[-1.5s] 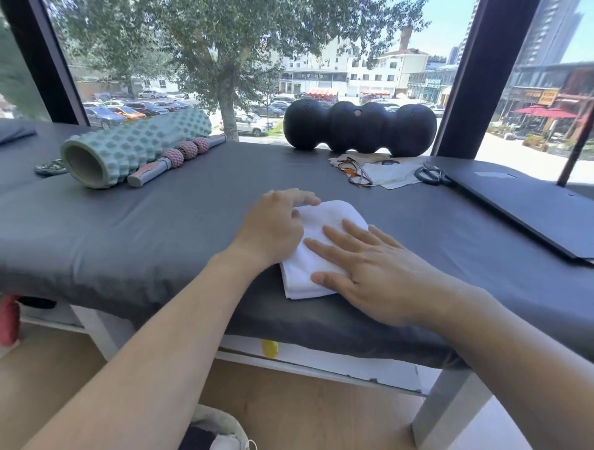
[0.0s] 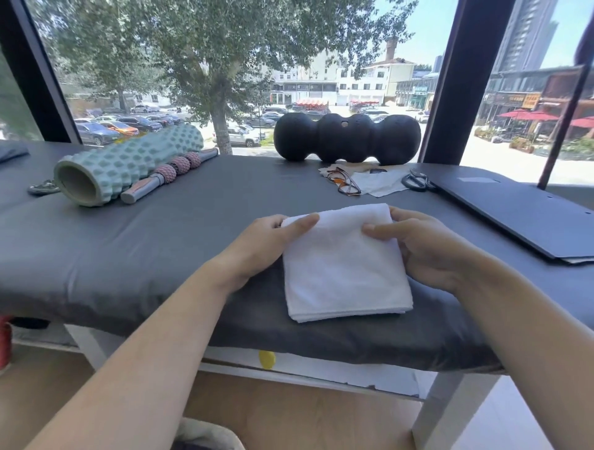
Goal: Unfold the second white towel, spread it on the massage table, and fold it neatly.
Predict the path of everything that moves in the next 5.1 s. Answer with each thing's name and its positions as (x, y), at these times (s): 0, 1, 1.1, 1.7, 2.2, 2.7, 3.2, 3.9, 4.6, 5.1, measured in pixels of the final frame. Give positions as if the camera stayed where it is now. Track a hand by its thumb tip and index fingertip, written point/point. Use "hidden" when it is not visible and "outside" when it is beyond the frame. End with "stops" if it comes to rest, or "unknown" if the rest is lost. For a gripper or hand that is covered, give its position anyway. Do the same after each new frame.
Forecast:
white towel: (345, 264) (332, 260) (334, 258) (337, 247) (340, 262) (344, 275) (343, 278) (337, 273) (333, 261) (340, 247)
left hand: (321, 213)/(308, 236) (307, 216)/(295, 222) (308, 214)/(300, 216) (301, 243)/(309, 227) (295, 253)/(316, 245) (293, 268)/(312, 261) (291, 269)/(314, 262) (315, 275)/(331, 238) (316, 283)/(321, 250) (319, 228)/(298, 206)
right hand: (364, 233)/(355, 221) (350, 247)/(339, 240) (351, 246)/(343, 241) (365, 245)/(350, 223) (382, 258)/(362, 250) (384, 268)/(369, 273) (389, 286)/(368, 288) (353, 310)/(338, 239) (359, 286)/(345, 245) (366, 230)/(360, 227)

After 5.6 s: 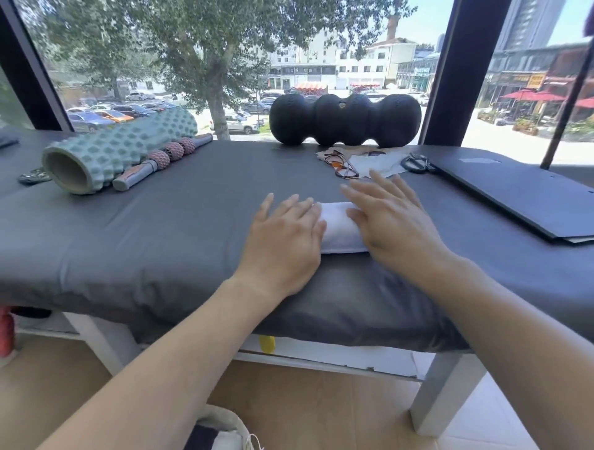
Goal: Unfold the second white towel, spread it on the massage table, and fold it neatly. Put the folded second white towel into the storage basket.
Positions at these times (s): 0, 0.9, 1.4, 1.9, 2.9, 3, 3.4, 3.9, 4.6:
white towel: (338, 227) (320, 231) (323, 231) (327, 217) outside outside outside outside outside
left hand: (320, 218)/(320, 205) (310, 227)/(315, 201) (311, 228)/(297, 203) (309, 221)/(289, 194) (16, 429)/(39, 394) (3, 434)/(23, 407) (64, 444)/(62, 422) outside outside
right hand: (350, 207)/(344, 178) (325, 215)/(322, 186) (340, 220)/(347, 201) (337, 210)/(354, 171) (2, 421)/(12, 413) (10, 444)/(14, 433) (110, 443)/(130, 425) (151, 439)/(173, 439) outside/(163, 425)

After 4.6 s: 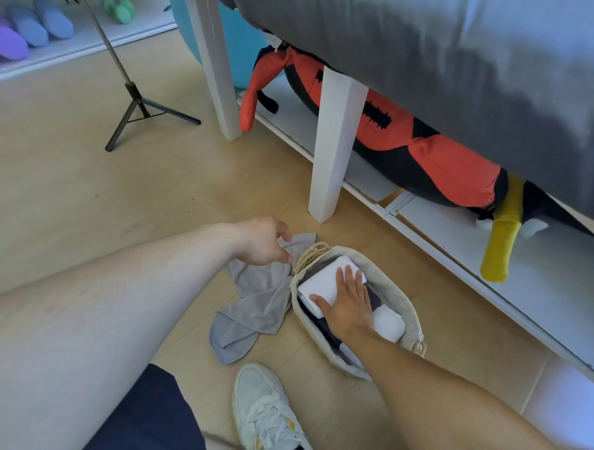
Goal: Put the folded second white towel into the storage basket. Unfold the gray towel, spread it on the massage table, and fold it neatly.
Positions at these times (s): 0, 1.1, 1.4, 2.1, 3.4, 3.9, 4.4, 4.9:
gray towel: (259, 295) (252, 284) (241, 298) outside outside outside outside outside
left hand: (295, 256)/(290, 235) (233, 279)/(232, 265) (218, 257)/(245, 252) (511, 291)/(464, 268) outside outside outside (526, 3)/(538, 13)
right hand: (314, 293)/(344, 266) (262, 310)/(262, 318) (243, 305)/(250, 307) outside unknown

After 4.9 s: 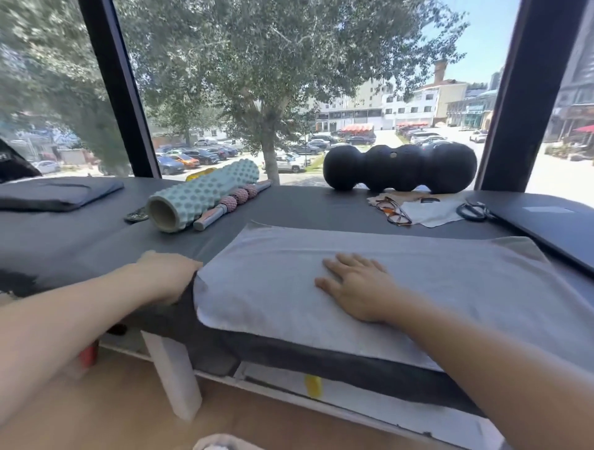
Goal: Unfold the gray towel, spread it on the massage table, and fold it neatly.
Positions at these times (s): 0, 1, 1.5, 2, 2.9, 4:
gray towel: (381, 288) (366, 289) (345, 288) (356, 289) (435, 305) (326, 290)
left hand: (181, 288)/(199, 281) (265, 258)/(254, 247) outside outside (457, 243)/(469, 269) (232, 288)/(229, 306)
right hand: (317, 278)/(324, 259) (491, 258)/(501, 247) (494, 258)/(502, 245) (524, 247)/(532, 249) (464, 165)/(464, 171) (305, 213)/(301, 219)

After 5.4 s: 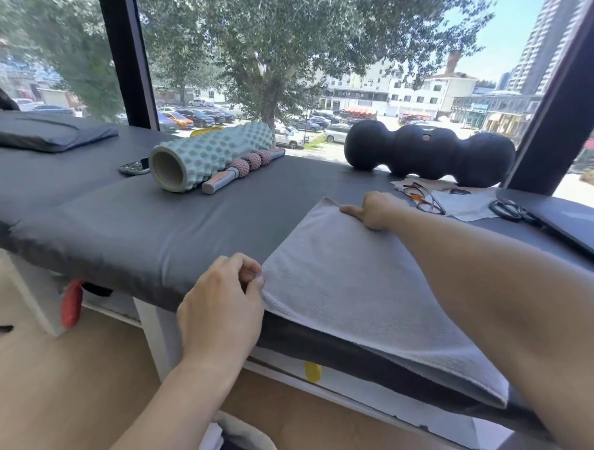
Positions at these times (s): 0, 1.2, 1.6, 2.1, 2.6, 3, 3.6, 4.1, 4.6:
gray towel: (367, 283) (472, 320) (460, 312) (471, 317) (479, 324) (490, 318) (502, 328) (453, 300) (453, 300)
left hand: (257, 271)/(257, 275) (458, 304)/(447, 273) (488, 338)/(442, 277) (489, 356)/(438, 282) (406, 385)/(437, 329) (357, 336)/(377, 324) (385, 255)/(360, 278) (353, 247)/(348, 257) (370, 251)/(345, 252)
right hand: (340, 205)/(370, 220) (483, 267)/(474, 241) (487, 252)/(496, 242) (515, 311)/(500, 277) (527, 428)/(507, 333) outside outside (550, 281)/(555, 293) (529, 267)/(560, 291)

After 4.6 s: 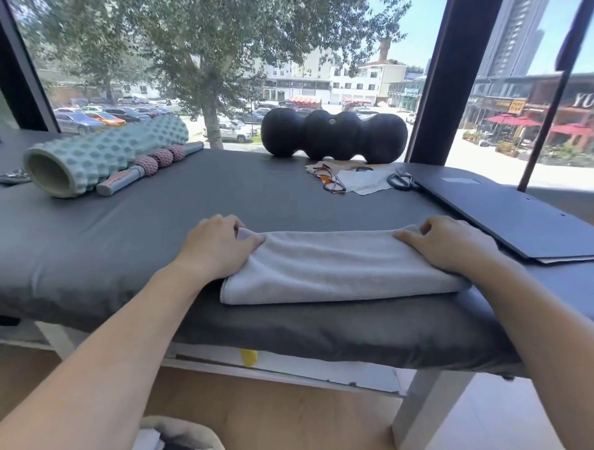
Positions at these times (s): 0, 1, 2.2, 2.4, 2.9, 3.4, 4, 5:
gray towel: (339, 265) (336, 271) (328, 268) (330, 268) (344, 268) (353, 265) (335, 260) (314, 257)
left hand: (262, 232)/(243, 236) (241, 220)/(223, 250) (308, 254)/(302, 232) (310, 263)/(290, 232) (312, 281)/(282, 231) (339, 260)/(306, 227) (286, 182)/(303, 224) (263, 223)/(270, 225)
right hand: (395, 226)/(422, 244) (407, 228)/(399, 234) (339, 248)/(338, 229) (360, 248)/(361, 228) (414, 222)/(439, 240) (400, 251)/(427, 254) (329, 195)/(342, 166) (273, 305)/(270, 295)

